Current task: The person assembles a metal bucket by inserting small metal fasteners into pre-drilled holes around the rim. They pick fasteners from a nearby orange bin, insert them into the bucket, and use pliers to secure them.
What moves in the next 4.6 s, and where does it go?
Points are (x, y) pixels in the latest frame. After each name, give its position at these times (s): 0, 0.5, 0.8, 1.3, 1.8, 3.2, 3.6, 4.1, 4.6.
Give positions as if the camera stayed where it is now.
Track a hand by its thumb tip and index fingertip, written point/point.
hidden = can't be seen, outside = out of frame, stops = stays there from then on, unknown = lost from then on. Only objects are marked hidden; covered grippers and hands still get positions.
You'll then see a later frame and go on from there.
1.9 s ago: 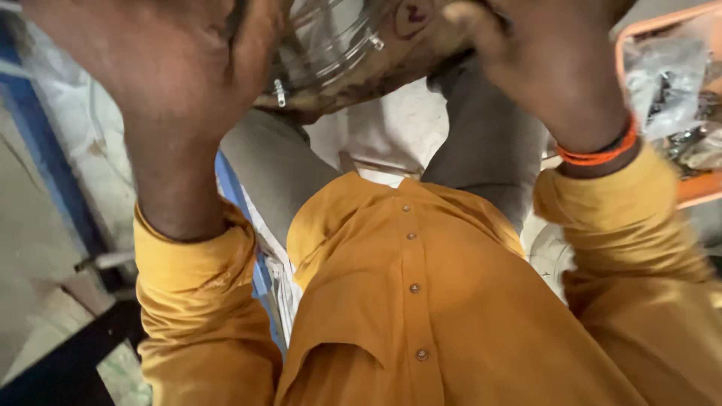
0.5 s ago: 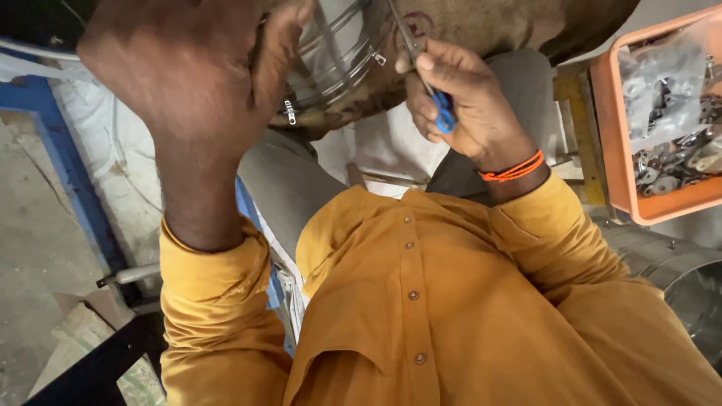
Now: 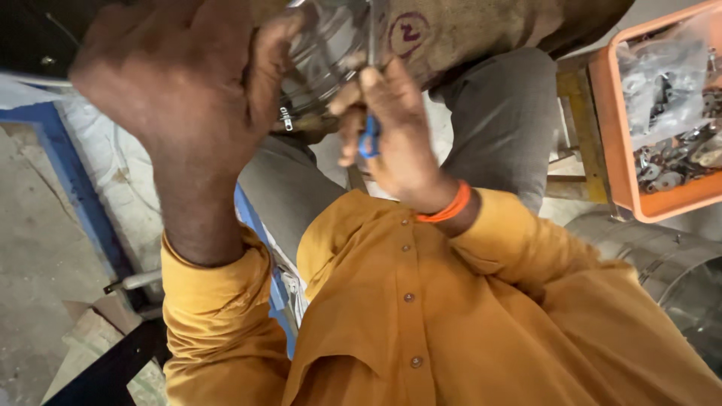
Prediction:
large steel bucket shell: (305, 56) (317, 55) (318, 53) (313, 43) (311, 54) outside (202, 20) (132, 27) hidden
blue-handled pliers: (373, 79) (439, 17) (541, 30) (478, 27) (430, 24) (519, 88) (447, 56) (413, 43) hidden
left hand: (277, 28)/(249, 9) (293, 22)/(250, 26) (296, 16)/(250, 21) (267, 24)/outside (266, 39)/(224, 25) outside (194, 12)/(131, 47) outside unknown
right hand: (374, 73)/(354, 65) (453, 23)/(461, 41) (469, 26)/(477, 42) outside/(482, 25) (440, 18)/(440, 32) (524, 113)/(525, 83) (456, 83)/(455, 49) (430, 67)/(419, 40) outside

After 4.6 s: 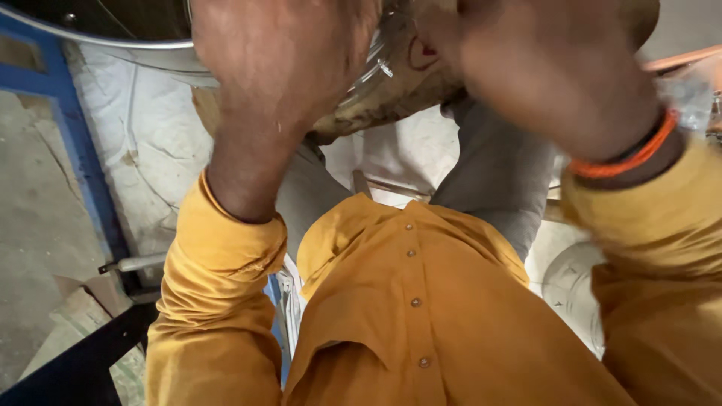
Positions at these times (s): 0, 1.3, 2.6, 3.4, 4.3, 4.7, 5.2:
large steel bucket shell: hidden (173, 43) (156, 30) hidden (151, 43) stops
blue-handled pliers: hidden (407, 53) (387, 86) (476, 120) (433, 61) (425, 66) (416, 72)
right hand: (456, 29)/(441, 5) (409, 67)/(409, 75) (385, 90)/(395, 108) (483, 135)/(475, 111) (449, 80)/(440, 62) (412, 33)/(403, 13) (422, 84)/(417, 58)

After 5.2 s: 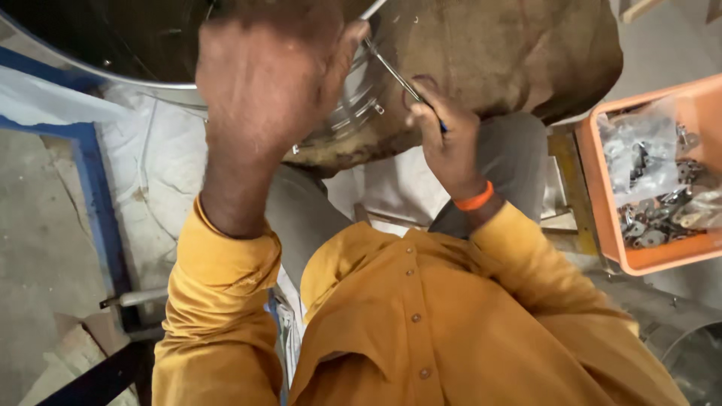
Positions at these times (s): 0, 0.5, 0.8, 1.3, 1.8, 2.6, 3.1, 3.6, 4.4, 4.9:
large steel bucket shell: (192, 56) (190, 61) (194, 55) (179, 45) (191, 39) (206, 39) (186, 46) (196, 59) (193, 28) (206, 20)
blue-handled pliers: (412, 92) (404, 102) (389, 111) (417, 87) (417, 99) (484, 123) (421, 85) (408, 94) (393, 105) (356, 86)
left hand: (356, 29)/(319, 34) (353, 28)/(324, 12) (351, 26)/(324, 11) (359, 26)/(326, 14) (340, 48)/(301, 59) outside (316, 42)/(283, 39) (344, 32)/(301, 22) outside/(347, 22) (346, 12)/(314, 16)
right hand: (417, 103)/(412, 80) (410, 109)/(391, 118) (388, 126)/(372, 127) (423, 111)/(430, 84) (449, 117)/(442, 97) (490, 133)/(489, 111) (440, 108)/(437, 86) (442, 74)/(435, 65) (396, 103)/(381, 110) (379, 124)/(381, 115)

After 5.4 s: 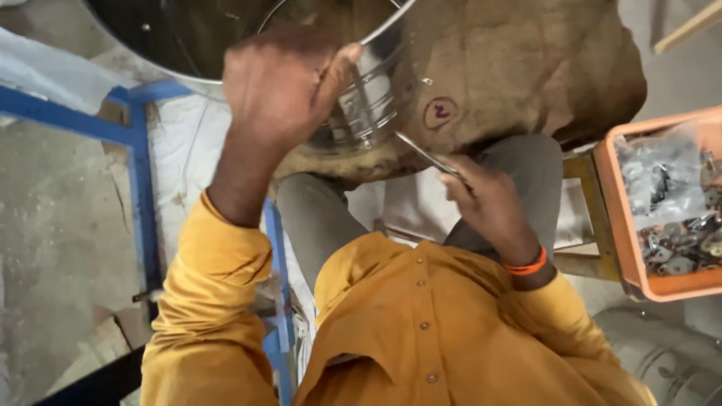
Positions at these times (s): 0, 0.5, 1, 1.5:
large steel bucket shell: (259, 51) (261, 39) (258, 65) (260, 75)
blue-handled pliers: (440, 166) (492, 154) (446, 119) (438, 106)
left hand: (349, 58)/(320, 69) (410, 14)/(375, 26) (386, 40)/(358, 44) (406, 39)/(374, 45)
right hand: (441, 177)/(438, 153) (498, 167)/(497, 143) (455, 134)/(454, 109) (455, 128)/(445, 101)

